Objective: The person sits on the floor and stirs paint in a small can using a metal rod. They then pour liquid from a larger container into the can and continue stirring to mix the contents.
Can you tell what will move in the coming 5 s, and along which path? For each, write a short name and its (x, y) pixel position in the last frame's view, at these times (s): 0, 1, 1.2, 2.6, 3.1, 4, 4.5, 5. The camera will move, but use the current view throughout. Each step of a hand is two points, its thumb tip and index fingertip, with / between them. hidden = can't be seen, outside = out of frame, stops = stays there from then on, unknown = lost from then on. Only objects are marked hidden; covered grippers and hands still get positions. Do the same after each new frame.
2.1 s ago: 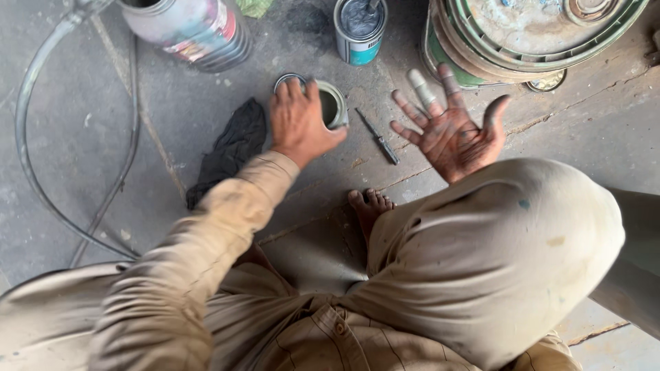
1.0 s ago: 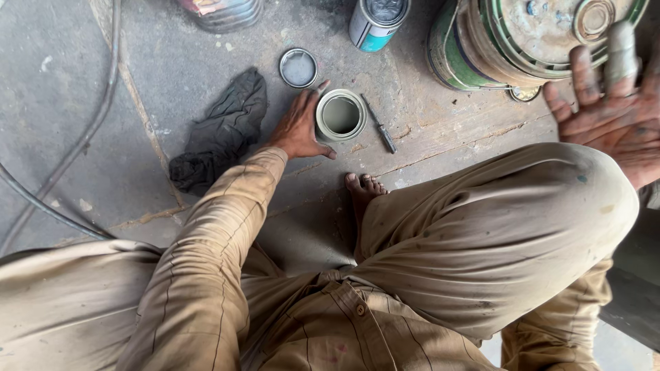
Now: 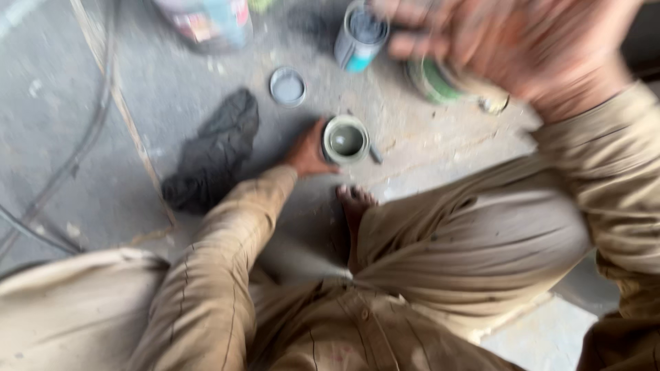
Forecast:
open can of pale green paint: (344, 141) (350, 31) (330, 17) hidden outside (257, 8) outside outside
dark screwdriver-like metal rod with red end: (373, 153) (373, 153) (373, 153) (390, 142) (366, 112) outside (401, 78) (432, 60)
left hand: (339, 174)/(327, 116) (354, 100)/outside (344, 96)/outside unknown
right hand: outside (505, 30)/outside (425, 121)/outside (386, 139)/(388, 124) (367, 112)/(360, 106) (498, 7)/(458, 45) (394, 89)/(370, 82) (414, 78)/(393, 74)

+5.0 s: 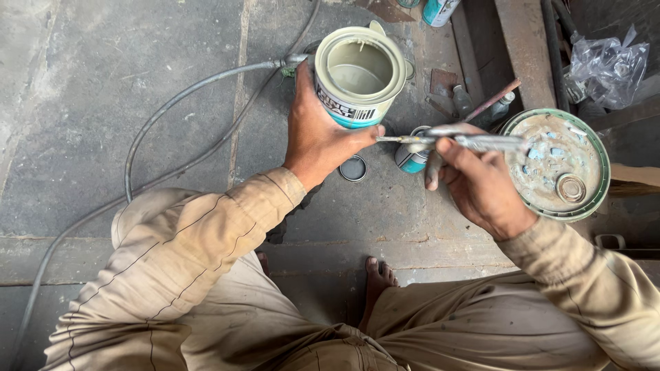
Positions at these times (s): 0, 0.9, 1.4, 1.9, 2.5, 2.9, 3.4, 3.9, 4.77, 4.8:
open can of pale green paint: (357, 77) (366, 79) (366, 83) (371, 95) (374, 152) (376, 154) (389, 134) (392, 116) (386, 158) (387, 159)
dark screwdriver-like metal rod with red end: (456, 141) (383, 203) (418, 154) (445, 142) (509, 111) (492, 113) (463, 199) (439, 211) (509, 114) (508, 114)
left hand: (381, 128)/(333, 62) (384, 131)/(341, 61) (384, 135)/(338, 63) (382, 144)/(344, 68) (374, 181)/(358, 112) (374, 184)/(362, 116) (388, 181)/(353, 100) (396, 167)/(360, 84) (383, 195)/(367, 125) (382, 196)/(367, 125)
right hand: (444, 147)/(431, 143) (388, 201)/(372, 188) (400, 170)/(391, 157) (435, 151)/(422, 147) (470, 122)/(475, 116) (455, 124)/(461, 115) (424, 186)/(418, 183) (413, 210)/(409, 199) (468, 121)/(470, 121) (467, 123)/(468, 123)

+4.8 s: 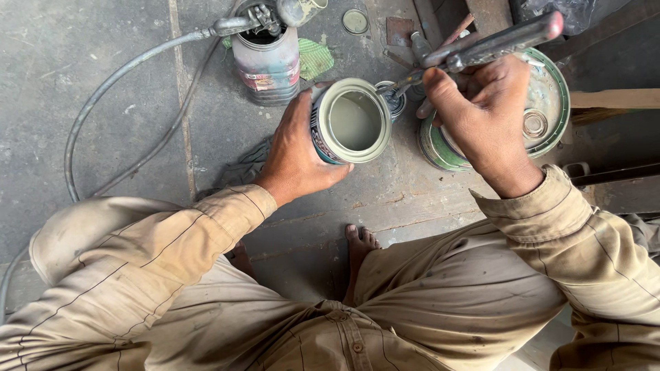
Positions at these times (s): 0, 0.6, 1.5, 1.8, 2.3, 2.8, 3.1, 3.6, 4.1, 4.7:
open can of pale green paint: (350, 122) (350, 125) (358, 132) (350, 123) (345, 114) (344, 114) (343, 115) (360, 137) (352, 124) (348, 112)
dark screwdriver-like metal rod with red end: (471, 56) (451, 61) (402, 77) (404, 111) (446, 85) (436, 89) (440, 86) (429, 85) (411, 61) (416, 59)
left hand: (350, 161)/(323, 85) (350, 166)/(322, 89) (350, 172)/(326, 92) (347, 169)/(321, 86) (343, 160)/(319, 80) (344, 159)/(320, 79) (343, 159)/(319, 78) (348, 176)/(336, 97) (346, 168)/(326, 89) (352, 163)/(319, 84)
right hand: (428, 70)/(430, 71) (413, 80)/(416, 83) (378, 109)/(370, 100) (391, 142)/(376, 141) (419, 110)/(407, 100) (422, 111)/(410, 100) (421, 104)/(415, 93) (395, 110)/(394, 94) (397, 85)/(404, 84) (407, 67)/(405, 67)

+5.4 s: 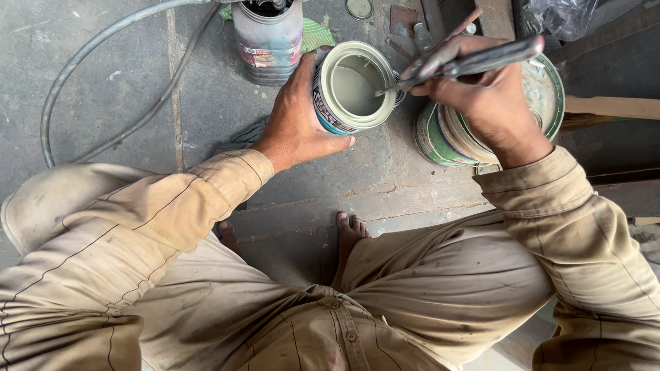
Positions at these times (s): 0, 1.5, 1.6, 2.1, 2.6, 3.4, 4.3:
open can of pale green paint: (354, 89) (349, 82) (347, 82) (346, 80) (342, 72) (339, 63) (338, 66)
dark screwdriver-like metal rod with red end: (460, 67) (496, 37) (480, 48) (419, 87) (463, 57) (409, 83) (390, 91)
left hand: (352, 140)/(325, 57) (348, 136)/(323, 48) (347, 134)/(323, 45) (348, 132)/(323, 45) (348, 129)/(316, 37) (349, 117)/(312, 32) (347, 119)/(309, 41)
right hand: (432, 84)/(429, 74) (483, 39)/(474, 44) (459, 57)/(451, 62) (414, 109)/(390, 48) (450, 83)/(420, 13) (406, 110)/(376, 29) (388, 120)/(356, 52)

